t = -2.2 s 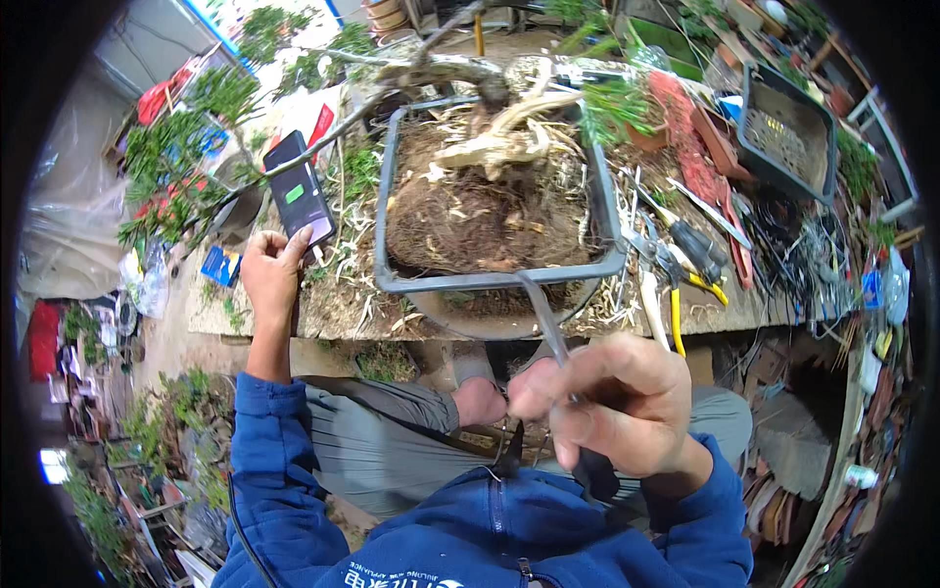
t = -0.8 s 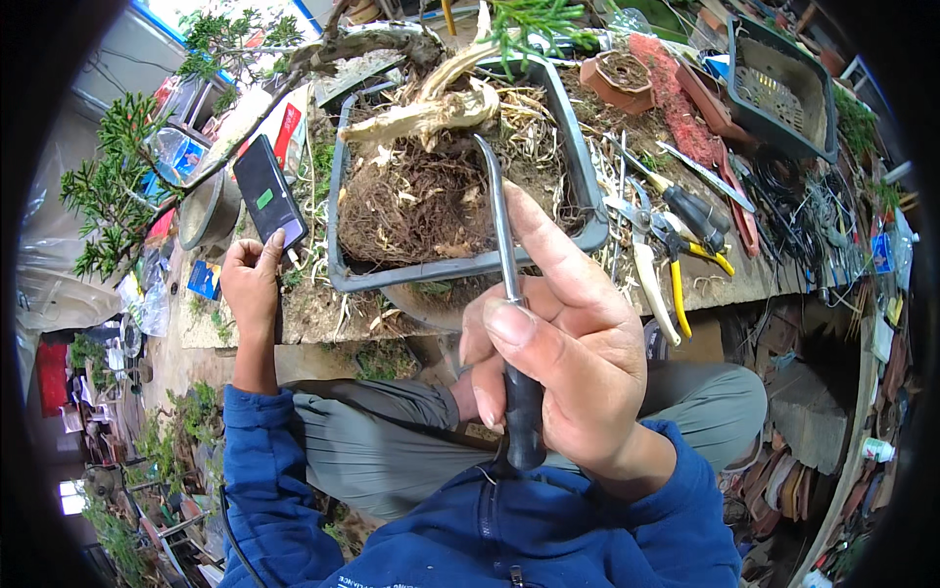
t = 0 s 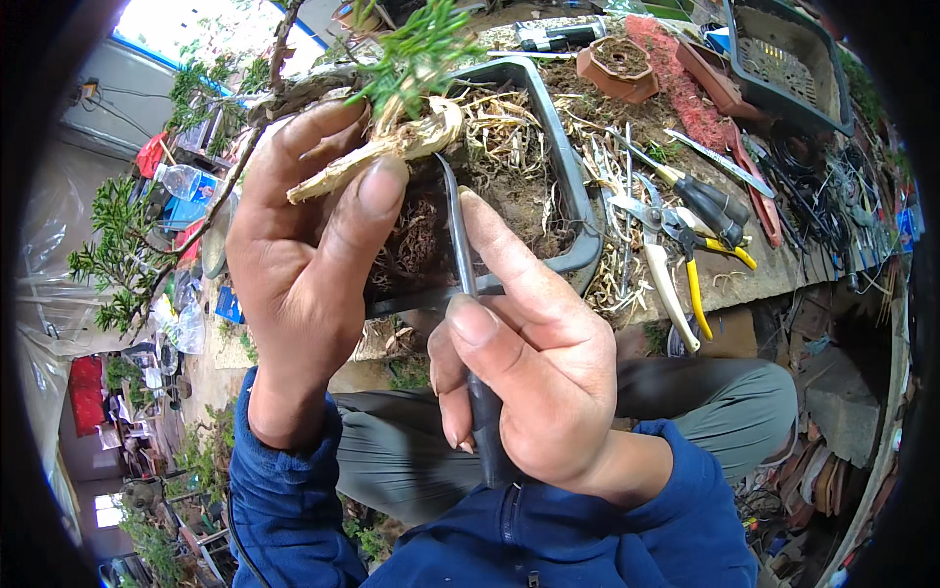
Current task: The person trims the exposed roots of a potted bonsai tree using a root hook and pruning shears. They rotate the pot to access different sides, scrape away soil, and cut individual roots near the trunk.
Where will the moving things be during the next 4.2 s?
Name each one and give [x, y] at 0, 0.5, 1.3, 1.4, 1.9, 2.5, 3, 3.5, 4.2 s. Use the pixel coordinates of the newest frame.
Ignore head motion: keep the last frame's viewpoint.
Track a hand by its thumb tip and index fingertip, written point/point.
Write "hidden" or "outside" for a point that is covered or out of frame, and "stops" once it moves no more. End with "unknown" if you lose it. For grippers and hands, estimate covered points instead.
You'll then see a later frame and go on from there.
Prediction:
black-handled metal root hook: [470, 297] [456, 303] [463, 294] [471, 299] [489, 294] [475, 296] [501, 364] [485, 287] [484, 373]
juniper bonsai tree with root ball: [404, 150] [408, 153] [403, 145] [405, 146] [399, 158] [401, 151] [409, 163] [395, 163] [416, 170]
left hand: [385, 172]/[346, 109] [392, 139]/[400, 126] [422, 147]/[413, 132] [418, 151]/[412, 137] [355, 178]/[371, 121] [427, 149]/[412, 127] [336, 254]/[361, 107] [438, 189]/[412, 121] [408, 259]/[383, 106]
right hand: [465, 312]/[461, 210] [443, 323]/[454, 210] [452, 318]/[431, 210] [463, 323]/[433, 216] [477, 312]/[468, 206] [457, 314]/[438, 201] [487, 375]/[432, 262] [477, 303]/[460, 205] [565, 386]/[507, 294]

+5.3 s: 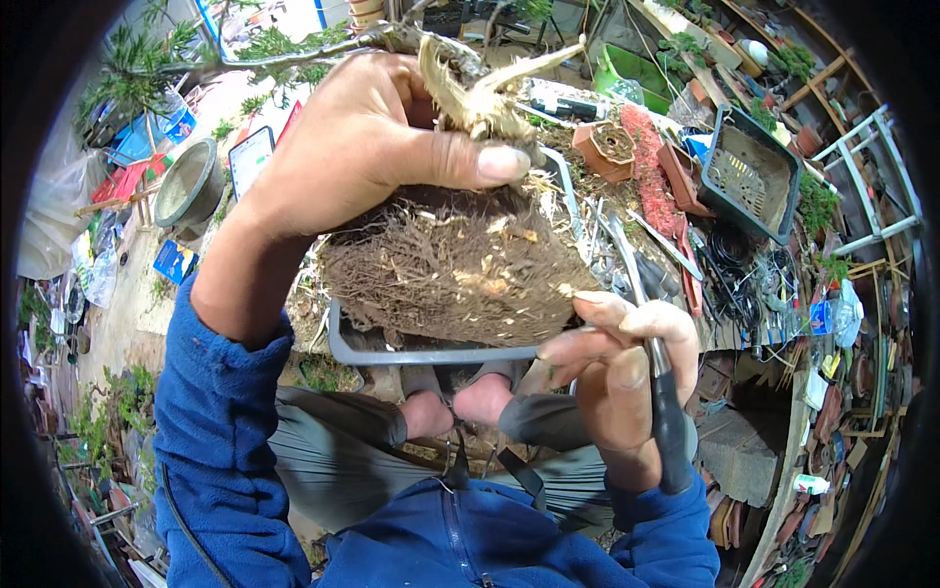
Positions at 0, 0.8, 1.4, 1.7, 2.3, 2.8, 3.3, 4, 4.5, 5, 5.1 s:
black-handled metal root hook: [652, 341] [713, 321] [736, 296] [722, 278] [636, 223] [580, 233] stops
juniper bonsai tree with root ball: [470, 154] [476, 165] [475, 156] [462, 162] [454, 159] [469, 167] [483, 156] [508, 150] stops
gray rectangular plastic pot: [455, 272] [472, 293] [468, 288] [482, 279] [459, 262] [437, 280] [450, 290] [493, 285] stops
yellow-handled cutting pliers: [635, 307] [635, 307] [635, 307] [635, 307] [635, 307] [658, 308] [668, 251] [607, 175] [605, 171] [613, 170] [619, 159]
left hand: [524, 174]/[498, 144] [508, 182]/[439, 148] [523, 161]/[420, 153] [513, 167]/[464, 151] [478, 186]/[459, 149] [473, 199]/[470, 155] [504, 178]/[479, 155] [524, 178]/[498, 167] [534, 180]/[498, 162] [531, 181]/[471, 160] [528, 176]/[467, 161]
right hand: [620, 371]/[629, 314] [734, 267]/[676, 200] [680, 212]/[628, 191] [650, 219]/[656, 217] [634, 239]/[639, 220] [659, 326]/[668, 296] [651, 254]/[644, 205] [581, 187]/[584, 128] [582, 178]/[569, 110] [604, 171]/[581, 109] [616, 171]/[598, 112]

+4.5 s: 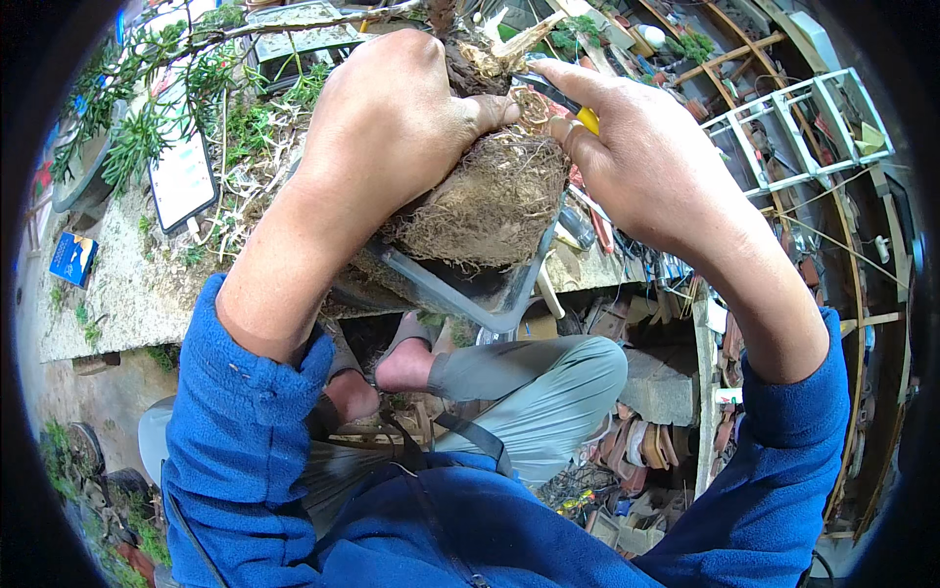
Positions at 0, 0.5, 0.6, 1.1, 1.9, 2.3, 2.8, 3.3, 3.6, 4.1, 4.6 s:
juniper bonsai tree with root ball: [477, 91] [478, 91] [479, 92] [463, 93] [449, 90] [440, 96] [440, 99] [426, 100] [419, 98] [429, 101] [434, 93]
gray rectangular plastic pot: [458, 220] [463, 222] [464, 223] [435, 225] [426, 223] [424, 219] [435, 205] [442, 199] [442, 188] [449, 181] [465, 176]
yellow-handled cutting pliers: [585, 115] [587, 116] [591, 107] [588, 109] [574, 110] [564, 101] [588, 137] [550, 153] [533, 146] [593, 166] hidden
round dark turntable: hidden hidden hidden hidden hidden hidden hidden hidden hidden [619, 162] [634, 178]
left hand: [511, 120]/[467, 104] [512, 119]/[439, 101] [506, 116]/[434, 102] [495, 122]/[483, 91] [462, 111]/[464, 82] [438, 127]/[451, 79] [438, 111]/[448, 55] [438, 124]/[449, 73] [432, 125]/[443, 70] [433, 128]/[442, 75] [469, 116]/[432, 73]
right hand: [558, 120]/[543, 65] [569, 117]/[552, 67] [578, 119]/[567, 71] [593, 115]/[574, 80] [567, 137]/[582, 161] [546, 127]/[543, 111] [562, 158]/[522, 84] [558, 148]/[503, 176] [532, 132]/[492, 173] [574, 176]/[553, 192] [525, 257]/[527, 215]

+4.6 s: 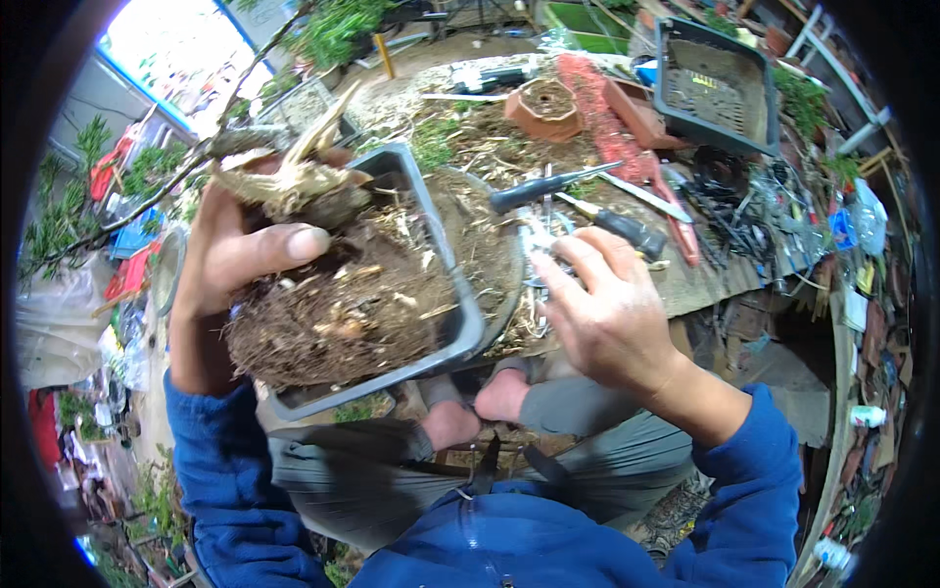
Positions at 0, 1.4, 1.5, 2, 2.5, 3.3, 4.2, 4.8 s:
black-handled metal root hook: [555, 182] [419, 149] [381, 129] [342, 33] [440, 331] [489, 278] [469, 337] [486, 294]
juniper bonsai tree with root ball: [316, 209] [297, 202] [304, 205] [314, 197] [299, 202] [303, 207] [281, 208] [267, 220]
gray rectangular plastic pot: [360, 287] [305, 302] stops
left hand: [325, 235]/[337, 166] [380, 208]/[345, 199] [378, 209]/[342, 202] [379, 208]/[330, 217] [367, 209]/[345, 195] [368, 216]/[340, 189] [362, 209]/[343, 176] [309, 170]/[317, 214]
right hand: [563, 298]/[551, 251] [308, 189]/[343, 170] [276, 176]/[329, 173] [239, 119]/[297, 132] [354, 290]/[338, 268] [394, 299]/[387, 244] [408, 319]/[366, 285] [423, 304]/[387, 279]

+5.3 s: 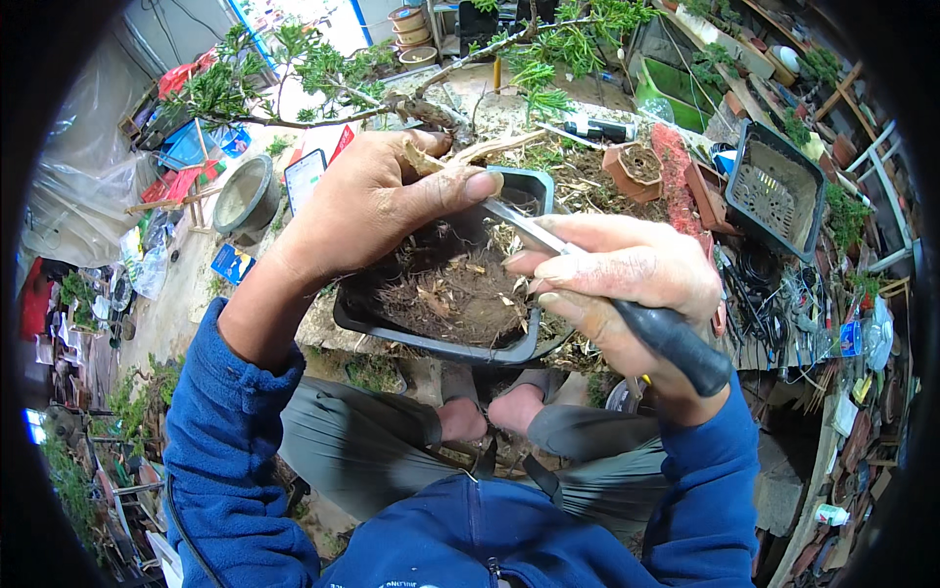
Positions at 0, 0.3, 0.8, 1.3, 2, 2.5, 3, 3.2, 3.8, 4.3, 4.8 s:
black-handled metal root hook: [617, 306] [628, 212] [493, 481] [358, 338] [352, 216] [353, 234] [361, 235] [363, 236] [373, 236] [385, 219] [382, 214]
juniper bonsai tree with root ball: [448, 191] [448, 193] [458, 198] [458, 198] [457, 175] [454, 174] [453, 173] [453, 171] [460, 180] stops
yellow-handled cutting pliers: [622, 321] [622, 321] [622, 321] [623, 328] [577, 224] [539, 168] [535, 180] [553, 175] [569, 242] [528, 208] [541, 199]
round dark turntable: [549, 335] [549, 335] [549, 335] [549, 335] [523, 296] [519, 307] [519, 307] [519, 307] [519, 307] [517, 317] [514, 315]
left hand: [492, 182]/[461, 197] [488, 169]/[454, 197] [470, 497]/[472, 412] [313, 202]/[376, 192] [397, 168]/[433, 149] [409, 161]/[443, 145] [410, 167]/[442, 146] [411, 170]/[440, 149] [405, 171]/[450, 145] [415, 182]/[454, 150] [411, 180]/[451, 153]
right hand: [558, 290]/[544, 263] [606, 243]/[580, 212] [517, 500]/[502, 498] [624, 345]/[633, 302] [628, 256]/[579, 172] [574, 190]/[510, 165] [580, 176]/[498, 147] [603, 203]/[540, 158] [588, 283]/[533, 187] [544, 241]/[529, 181] [551, 243]/[521, 150]

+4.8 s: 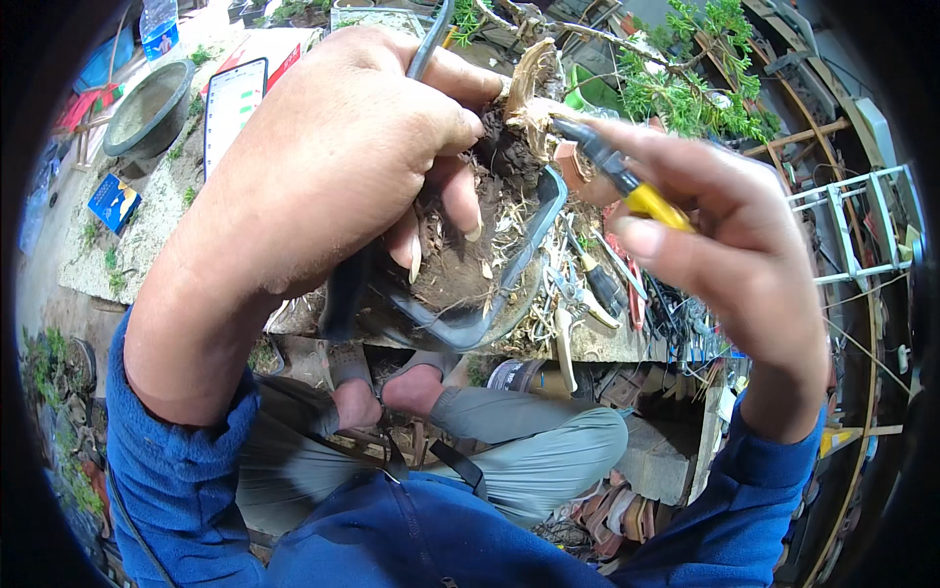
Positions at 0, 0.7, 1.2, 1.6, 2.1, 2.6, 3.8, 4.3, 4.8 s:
black-handled metal root hook: [388, 147] [428, 202] [435, 217] [444, 231] [407, 220] [348, 154] [422, 249] hidden hidden
juniper bonsai tree with root ball: [517, 135] [526, 162] [527, 172] [540, 177] [539, 168] [511, 140] [521, 154] [504, 70] [520, 72]
gray rectangular plastic pot: [463, 238] [491, 248] [498, 252] [515, 260] [515, 260] [470, 230] [458, 219] [405, 199] [405, 199]
yellow-handled cutting pliers: [640, 197] [614, 281] [575, 218] [564, 194] [641, 227] [593, 211] [631, 222] [632, 250] [624, 247]
round dark turntable: [517, 301] hidden hidden hidden hidden [537, 307] hidden hidden hidden
left hand: [478, 116]/[497, 102] [506, 194]/[506, 124] [518, 221]/[502, 153] [529, 223]/[518, 153] [496, 210]/[496, 140] [442, 158]/[463, 118] [477, 257]/[476, 152] [580, 233]/[570, 184] [579, 187]/[557, 163]
right hand: [637, 242]/[597, 134] [599, 307]/[570, 210] [592, 256]/[591, 177] [582, 267]/[581, 192] [643, 269]/[586, 185] [593, 222]/[533, 180] [626, 212]/[575, 189] [655, 241]/[624, 200] [647, 253]/[618, 212]

